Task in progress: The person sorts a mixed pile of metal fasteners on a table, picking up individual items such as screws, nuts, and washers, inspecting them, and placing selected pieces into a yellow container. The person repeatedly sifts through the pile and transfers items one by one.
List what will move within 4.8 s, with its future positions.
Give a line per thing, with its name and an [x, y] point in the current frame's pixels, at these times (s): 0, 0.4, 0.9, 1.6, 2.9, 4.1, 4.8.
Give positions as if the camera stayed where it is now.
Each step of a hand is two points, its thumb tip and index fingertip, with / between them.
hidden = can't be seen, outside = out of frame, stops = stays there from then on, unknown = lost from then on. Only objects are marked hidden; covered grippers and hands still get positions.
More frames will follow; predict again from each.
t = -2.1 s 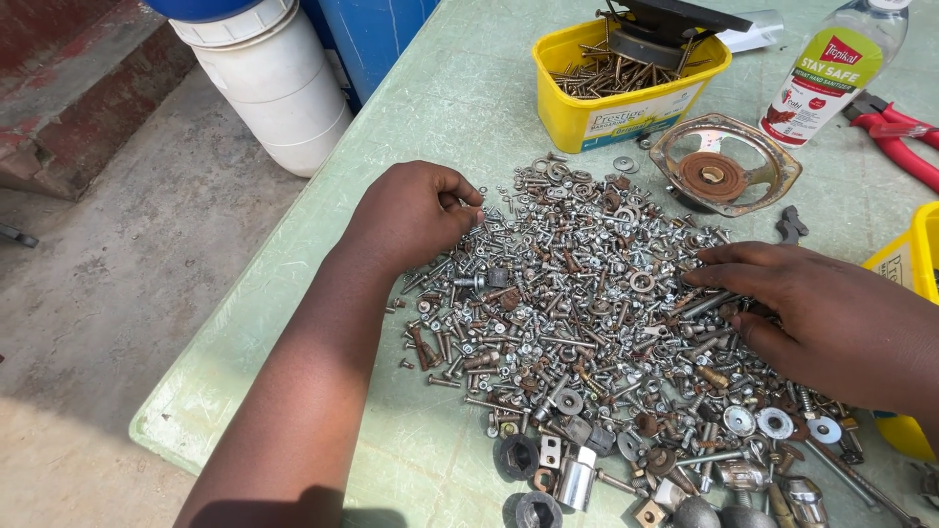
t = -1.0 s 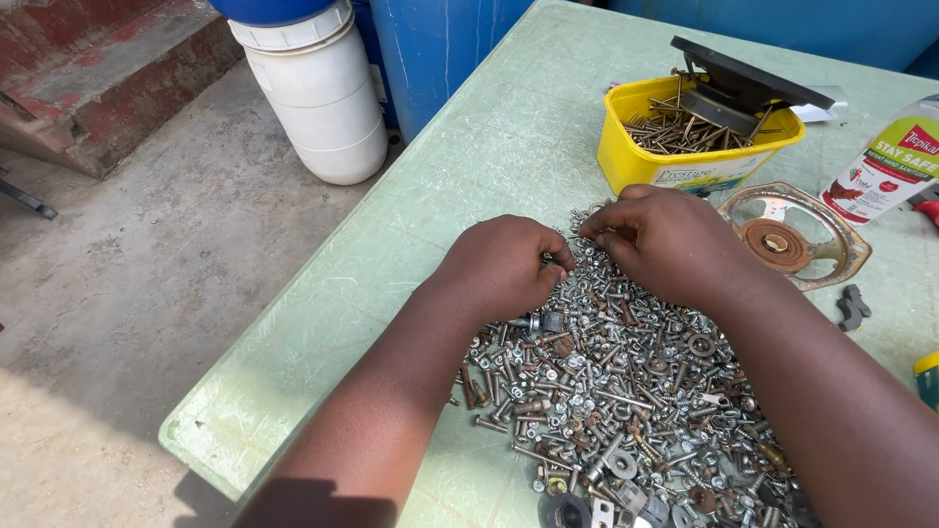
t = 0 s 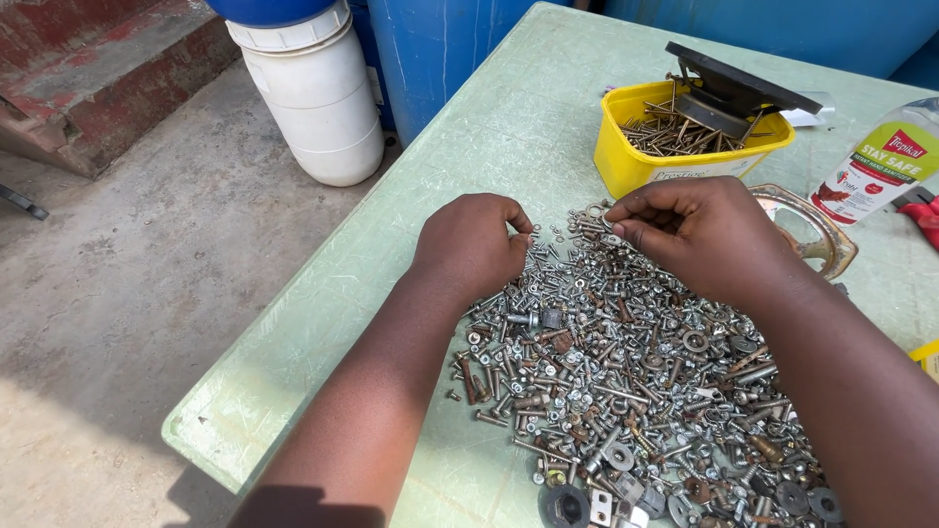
handful of small nuts and washers: hidden hidden hidden [666, 275] [655, 284] [652, 287] [672, 279]
left hand: [524, 238]/[528, 236] [521, 227]/[523, 234] [515, 254]/[522, 262] [541, 316]/[550, 304] [563, 280]/[545, 281] [596, 359]/[604, 342] [591, 300]/[585, 295]
right hand: [618, 232]/[610, 221] [678, 238]/[674, 220] [637, 258]/[641, 253] [618, 284]/[607, 268] [615, 292]/[606, 280] [621, 293]/[603, 281] [653, 289]/[630, 277]

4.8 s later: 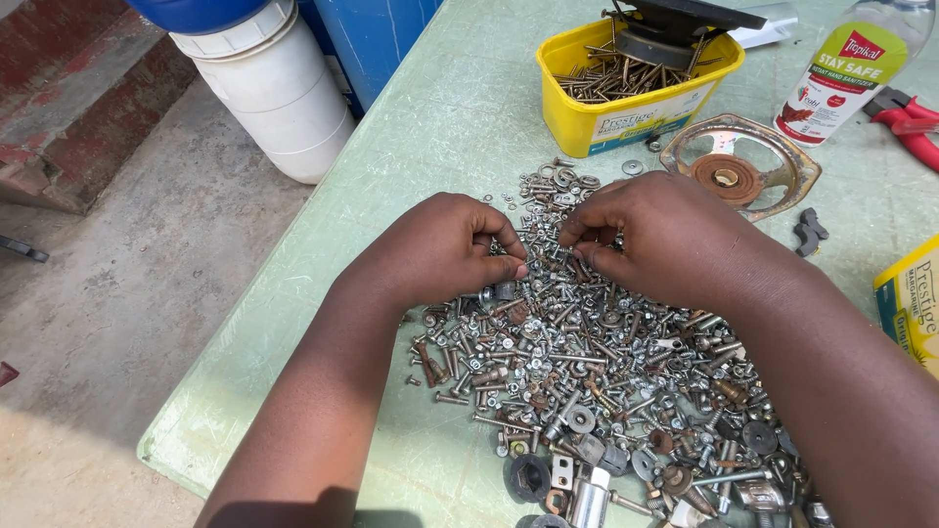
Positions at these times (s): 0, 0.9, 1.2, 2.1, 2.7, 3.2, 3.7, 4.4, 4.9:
left hand: [524, 276]/[520, 270] [602, 350]/[604, 326] [601, 373]/[607, 343] [665, 411]/[665, 376] [676, 414]/[671, 376] [676, 408]/[670, 375] [676, 385]/[669, 356] [586, 281]/[580, 266] [585, 284]/[583, 268]
right hand: [591, 254]/[568, 245] [791, 454]/[766, 424] [767, 455]/[747, 408] [757, 470]/[722, 443] [757, 473]/[723, 450] [756, 475]/[727, 453] [802, 471]/[787, 457] [878, 333]/[879, 333] [885, 324]/[865, 328]

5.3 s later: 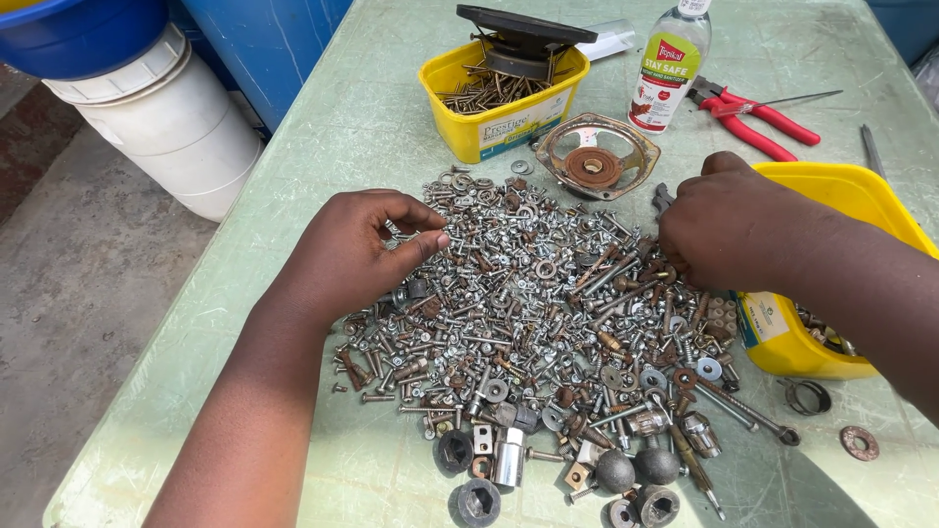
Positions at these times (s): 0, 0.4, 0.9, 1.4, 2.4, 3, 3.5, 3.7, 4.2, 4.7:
small silver screw: hidden hidden [487, 248] [495, 241] [374, 163] [350, 153] [355, 169] [357, 182] [350, 192] [358, 196]
handful of small nuts and washers: hidden hidden [594, 241] [561, 237] hidden hidden hidden hidden hidden hidden
left hand: [445, 240]/[445, 228] [449, 240]/[451, 227] [485, 245]/[490, 248] [489, 252]/[497, 236] [361, 164]/[372, 170] [341, 152]/[346, 180] [337, 169]/[349, 181] [342, 186]/[353, 197] [326, 196]/[343, 196] [341, 196]/[355, 207]
right hand: [696, 273]/[700, 258] [700, 271]/[704, 257] [555, 267]/[549, 259] [513, 232]/[492, 210] [525, 240]/[516, 229] [487, 234]/[482, 224] [435, 184]/[429, 183] [430, 185]/[425, 182] [438, 169]/[430, 167] [461, 211]/[428, 212]

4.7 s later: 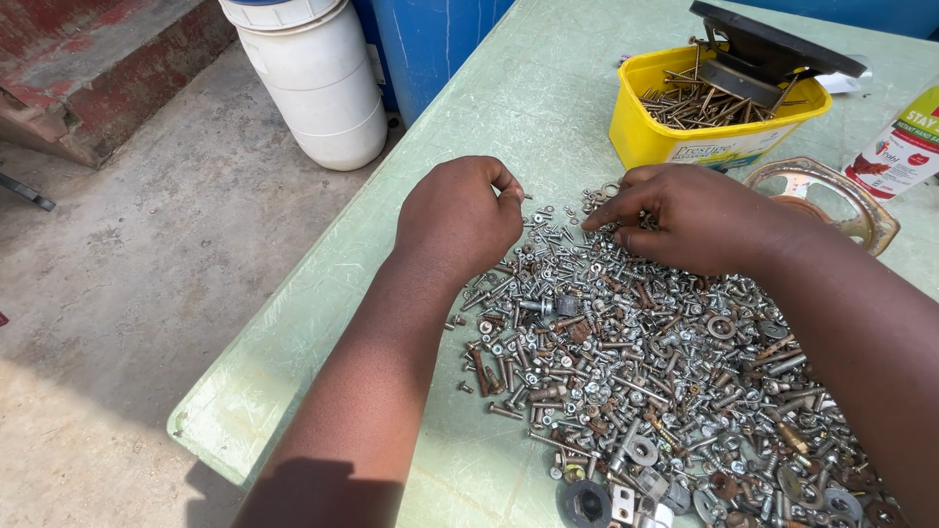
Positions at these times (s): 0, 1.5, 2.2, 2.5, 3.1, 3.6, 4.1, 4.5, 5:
small silver screw: [527, 197] [528, 201] [607, 182] [621, 183] [617, 193] [621, 196] stops
small silver nut: hidden hidden [617, 181] [626, 183] [615, 194] [620, 195] stops
left hand: [510, 193]/[519, 207] [505, 202]/[519, 202] [597, 179]/[608, 168] [608, 182]/[616, 169] [608, 188]/[621, 175] [612, 192]/[625, 179] [619, 197]/[632, 182] stops
right hand: [623, 238]/[583, 229] [606, 234]/[599, 227] [624, 203]/[623, 183] [632, 193]/[627, 178] [628, 198]/[612, 197] [637, 192]/[615, 205] [647, 189]/[611, 228] [640, 192]/[608, 228] [646, 191]/[612, 215]

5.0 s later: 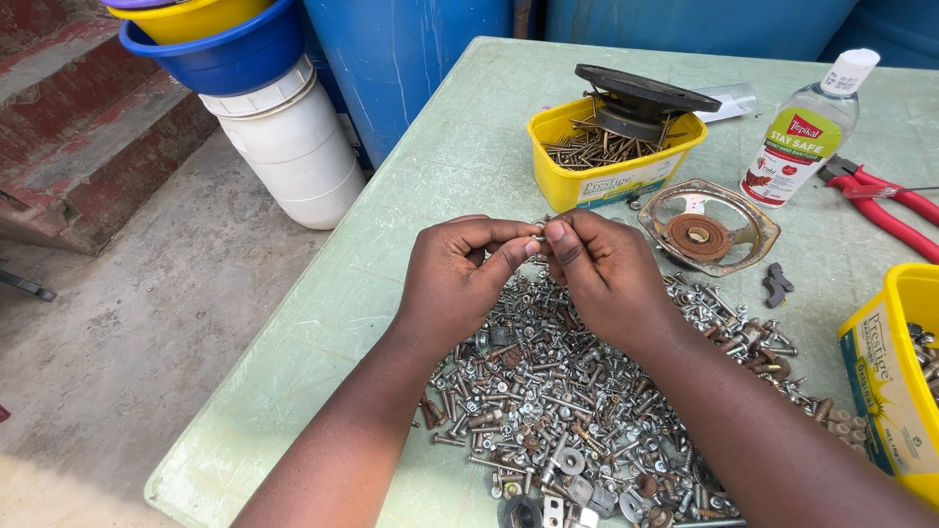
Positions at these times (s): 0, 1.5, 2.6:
right hand: [560, 225]/[538, 248] [545, 242]/[542, 230] [558, 230]/[542, 234]

